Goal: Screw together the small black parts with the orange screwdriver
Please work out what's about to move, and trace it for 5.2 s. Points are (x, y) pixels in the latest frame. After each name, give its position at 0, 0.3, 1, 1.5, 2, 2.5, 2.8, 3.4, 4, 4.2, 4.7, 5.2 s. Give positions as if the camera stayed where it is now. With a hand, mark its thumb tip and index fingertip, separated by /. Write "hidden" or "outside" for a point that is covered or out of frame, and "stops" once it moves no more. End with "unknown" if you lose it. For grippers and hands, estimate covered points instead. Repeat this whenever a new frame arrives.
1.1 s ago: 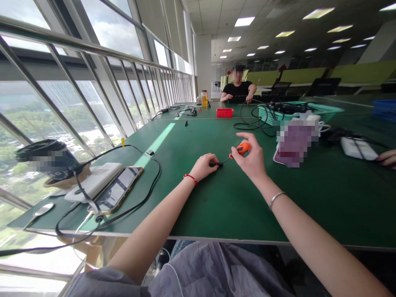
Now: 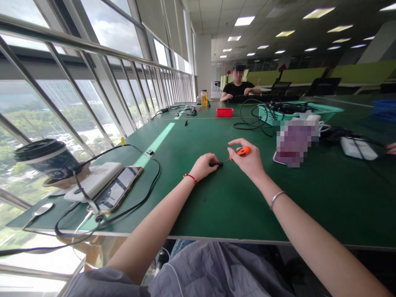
right hand: (229, 150)/(230, 148) (230, 149)/(237, 138) (229, 149)/(230, 148) (228, 150)/(236, 136) (230, 149)/(238, 133) (230, 149)/(231, 151) (229, 151)/(234, 138) (230, 150)/(235, 137) (228, 150)/(231, 142) (229, 151)/(230, 148) (229, 150)/(230, 146) (230, 150)/(237, 134)

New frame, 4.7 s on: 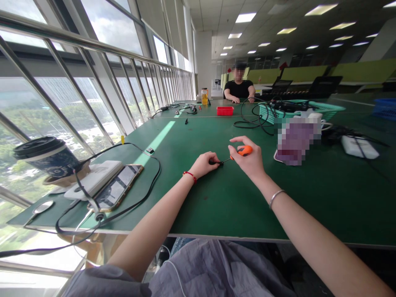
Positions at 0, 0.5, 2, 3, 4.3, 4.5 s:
orange screwdriver: (242, 152) (242, 151) (236, 156) (236, 155) (232, 147) (236, 156)
right hand: (229, 148)/(231, 145) (230, 148)/(238, 132) (227, 153)/(230, 156) (225, 150)/(227, 150) (226, 153)/(234, 129) (225, 154)/(227, 142)

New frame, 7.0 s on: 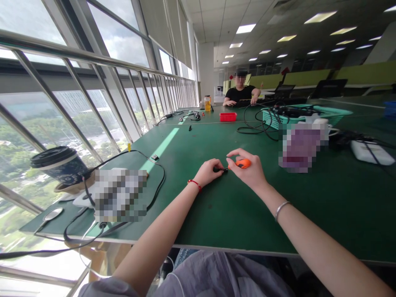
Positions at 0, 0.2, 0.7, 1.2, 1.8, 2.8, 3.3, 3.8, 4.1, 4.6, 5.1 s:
orange screwdriver: (239, 165) (239, 163) (240, 164) (242, 162) (241, 164) (238, 156) (239, 155) (239, 156) (238, 159) (241, 163) (246, 161)
right hand: (228, 161)/(228, 160) (228, 161)/(229, 155) (228, 159)/(229, 159) (230, 158)/(237, 143) (229, 159)/(233, 142) (231, 159)/(237, 140) (233, 158)/(237, 147) (232, 158)/(234, 147) (228, 159)/(231, 153) (229, 159)/(234, 146) (239, 152)/(234, 159)

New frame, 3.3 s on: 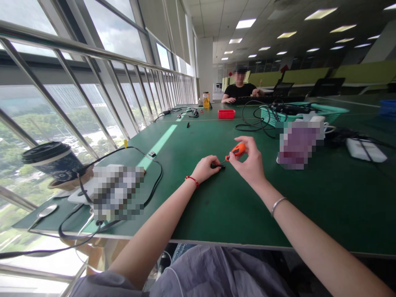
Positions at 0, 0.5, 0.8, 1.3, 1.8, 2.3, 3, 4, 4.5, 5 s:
orange screwdriver: (236, 151) (236, 153) (235, 155) (238, 159) (243, 157) (232, 164) (231, 165) (233, 164) (241, 157) (241, 159)
small black part: (218, 166) (218, 166) (218, 166) (218, 167) (218, 167) (218, 166) (219, 166) (222, 166) (224, 166) (198, 151)
left hand: (219, 168)/(219, 168) (219, 169)/(219, 168) (220, 168)/(218, 168) (220, 168)/(218, 168) (220, 168)/(219, 168) (220, 168)/(220, 168) (220, 167)/(220, 167) (222, 168)/(222, 167) (223, 170)/(222, 170) (198, 156)/(197, 156)
right hand: (230, 154)/(234, 143) (229, 155)/(231, 143) (225, 155)/(228, 150) (226, 155)/(231, 143) (236, 148)/(231, 156) (226, 168)/(225, 165) (227, 168)/(225, 166) (228, 168)/(226, 167) (231, 164)/(232, 159) (233, 162)/(233, 161)

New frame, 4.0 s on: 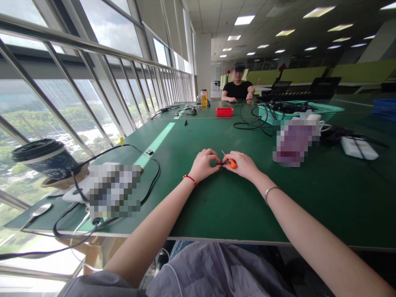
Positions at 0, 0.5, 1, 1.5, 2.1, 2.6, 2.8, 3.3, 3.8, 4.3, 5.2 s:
orange screwdriver: (230, 162) (238, 155) (239, 157) (239, 157) (238, 158) (238, 158) (238, 158) (243, 149) (239, 145) (235, 149) (238, 150)
small black part: (220, 163) (221, 163) (195, 149) (167, 156) (167, 155) (167, 156) (167, 155) stops
small black part: (150, 153) (150, 153) (150, 153) hidden hidden hidden (170, 157) (223, 165) stops
left hand: (220, 166)/(219, 165) (220, 168)/(220, 168) (195, 154)/(195, 154) (167, 158)/(165, 158) (167, 156)/(165, 157) (167, 157)/(165, 157) (170, 157)/(168, 157) (221, 166)/(221, 166) stops
right hand: (226, 166)/(224, 164) (229, 162)/(230, 157) (230, 160)/(231, 159) (231, 160)/(231, 160) (231, 161)/(231, 161) (230, 162)/(230, 161) (229, 161)/(229, 161) (235, 149)/(236, 146) (231, 148)/(234, 150) (227, 152)/(229, 154) (231, 149)/(234, 143)

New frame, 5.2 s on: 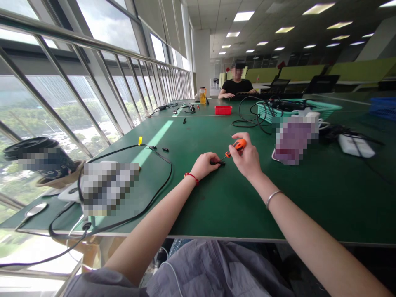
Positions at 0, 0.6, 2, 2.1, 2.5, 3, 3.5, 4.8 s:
right hand: (229, 147)/(232, 141) (229, 145)/(233, 142) (225, 151)/(230, 149) (226, 153)/(228, 147) (225, 152)/(227, 150) (226, 153)/(227, 148) (225, 155)/(225, 148) (236, 148)/(237, 154)

